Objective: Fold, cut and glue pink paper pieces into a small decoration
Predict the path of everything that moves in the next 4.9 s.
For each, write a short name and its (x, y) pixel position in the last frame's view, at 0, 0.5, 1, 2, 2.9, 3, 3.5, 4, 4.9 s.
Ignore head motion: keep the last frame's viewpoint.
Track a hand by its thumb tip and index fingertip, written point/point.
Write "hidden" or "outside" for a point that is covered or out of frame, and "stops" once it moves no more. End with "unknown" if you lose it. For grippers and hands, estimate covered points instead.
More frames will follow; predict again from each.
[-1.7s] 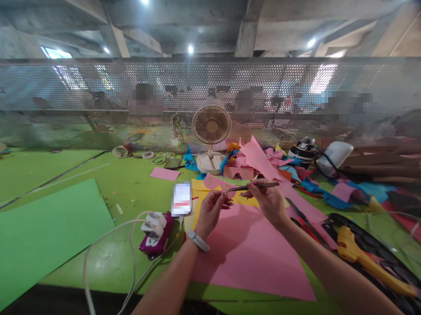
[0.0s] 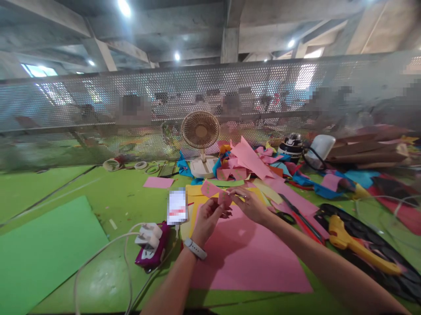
metal tweezers: (241, 195) (240, 196) hidden hidden hidden hidden (254, 227) stops
small pink paper cutout: (217, 192) (217, 192) (220, 194) (234, 181) (230, 194) (228, 193) (234, 203) (237, 216) hidden
left hand: (225, 205)/(226, 204) (224, 205)/(226, 204) (207, 196)/(205, 191) (229, 209)/(220, 192) (221, 202)/(221, 203) (219, 201)/(220, 203) (221, 202)/(219, 214) (227, 209)/(223, 219) (232, 212)/(234, 209)
right hand: (232, 196)/(227, 197) (232, 196)/(226, 197) (234, 194)/(230, 198) (247, 177)/(242, 179) (253, 179)/(246, 179) (255, 193)/(246, 188) (262, 197)/(252, 189) (256, 209)/(260, 212) (294, 156)/(292, 162)

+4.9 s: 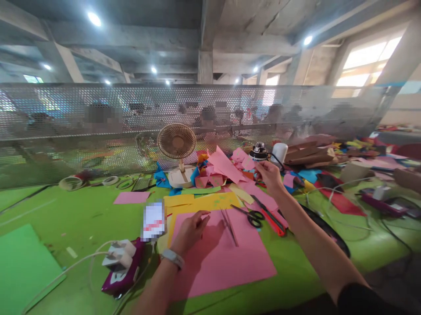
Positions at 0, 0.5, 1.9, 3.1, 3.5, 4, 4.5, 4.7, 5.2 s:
metal tweezers: (229, 227) (229, 227) (249, 204) hidden hidden hidden hidden hidden hidden
black-handled scissors: (251, 215) (251, 215) (261, 202) (259, 206) stops
left hand: (209, 218)/(211, 215) (210, 221)/(212, 217) (210, 220)/(211, 223) (230, 264)/(222, 231) (230, 266)/(221, 233) (239, 276)/(242, 246) (238, 275)/(245, 261) (241, 282)/(243, 246) (243, 293)/(238, 249)
right hand: (256, 162)/(256, 168) (241, 154)/(242, 152) (254, 217)/(243, 210) (239, 222)/(237, 208) (261, 275)/(241, 248) (232, 228)/(228, 224) (231, 232)/(231, 233) (252, 199)/(247, 191) (275, 273)/(255, 260)

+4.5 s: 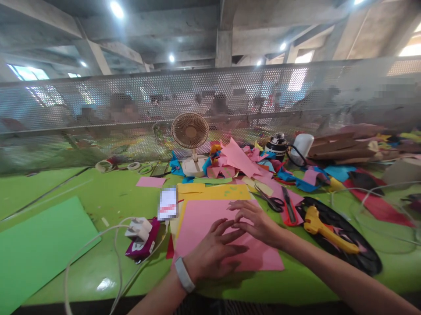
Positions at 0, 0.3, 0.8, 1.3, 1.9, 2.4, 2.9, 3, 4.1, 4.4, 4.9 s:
large pink paper sheet: (226, 232) (226, 232) (223, 230) (221, 229) (223, 228) (223, 223) (232, 229) (234, 229) (221, 224) (223, 222) (220, 217)
left hand: (240, 263)/(249, 251) (243, 270)/(249, 237) (244, 279)/(244, 239) (240, 264)/(242, 239) (238, 255)/(244, 245) (230, 247)/(237, 241) (224, 259)/(234, 253) (215, 250)/(224, 245) (239, 259)/(236, 222) stops
right hand: (237, 222)/(237, 223) (263, 192)/(258, 183) (280, 267)/(260, 252) unknown

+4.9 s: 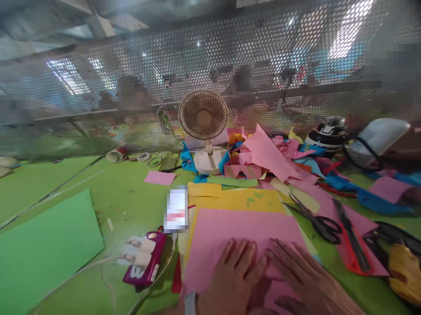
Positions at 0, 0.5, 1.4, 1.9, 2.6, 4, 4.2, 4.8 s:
large pink paper sheet: (245, 245) (247, 242) (243, 238) (243, 242) (246, 256) (246, 261) (244, 256) (237, 237)
left hand: outside/(267, 258) (257, 285)/(266, 257) (266, 297)/(268, 253) (270, 314)/(270, 256) outside/(258, 273) outside/(225, 272) outside/(226, 278) (242, 274)/(244, 237)
right hand: (279, 295)/(269, 253) (278, 294)/(268, 251) (278, 294)/(267, 248) (281, 300)/(270, 249) outside/(299, 259) outside/(292, 263) (295, 312)/(281, 252) (278, 278)/(264, 229)

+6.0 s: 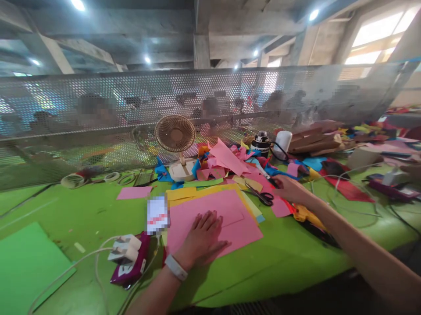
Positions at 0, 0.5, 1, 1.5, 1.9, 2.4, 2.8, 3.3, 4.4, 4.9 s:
red and black utility knife: (271, 179) (265, 216) (265, 217) (257, 214) (259, 215) (256, 217) (253, 219) (252, 221) (248, 222) (251, 220)
right hand: (274, 190)/(271, 184) (268, 219)/(260, 211) (266, 224)/(258, 212) (259, 217)/(249, 209) (262, 218)/(253, 210) (260, 220)/(252, 214) (257, 223)/(249, 215) (254, 225)/(247, 218) stops

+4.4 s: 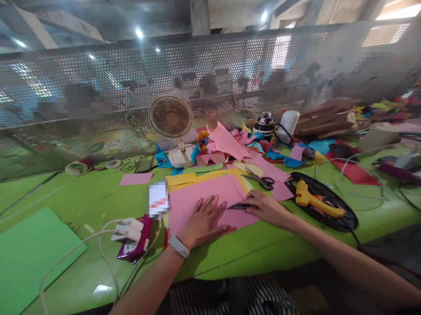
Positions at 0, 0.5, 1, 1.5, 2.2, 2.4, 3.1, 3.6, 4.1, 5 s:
red and black utility knife: (245, 207) (248, 204) (244, 206) (243, 207) (239, 206) (239, 206) (237, 208) (238, 207) (235, 209) (234, 209)
right hand: (247, 210)/(240, 204) (249, 207)/(242, 202) (245, 208)/(238, 203) (246, 209)/(239, 205) (242, 208)/(234, 204) (241, 208)/(233, 204) (240, 210)/(232, 207) (243, 208)/(235, 206) (239, 210)/(231, 207) (238, 212)/(231, 208)

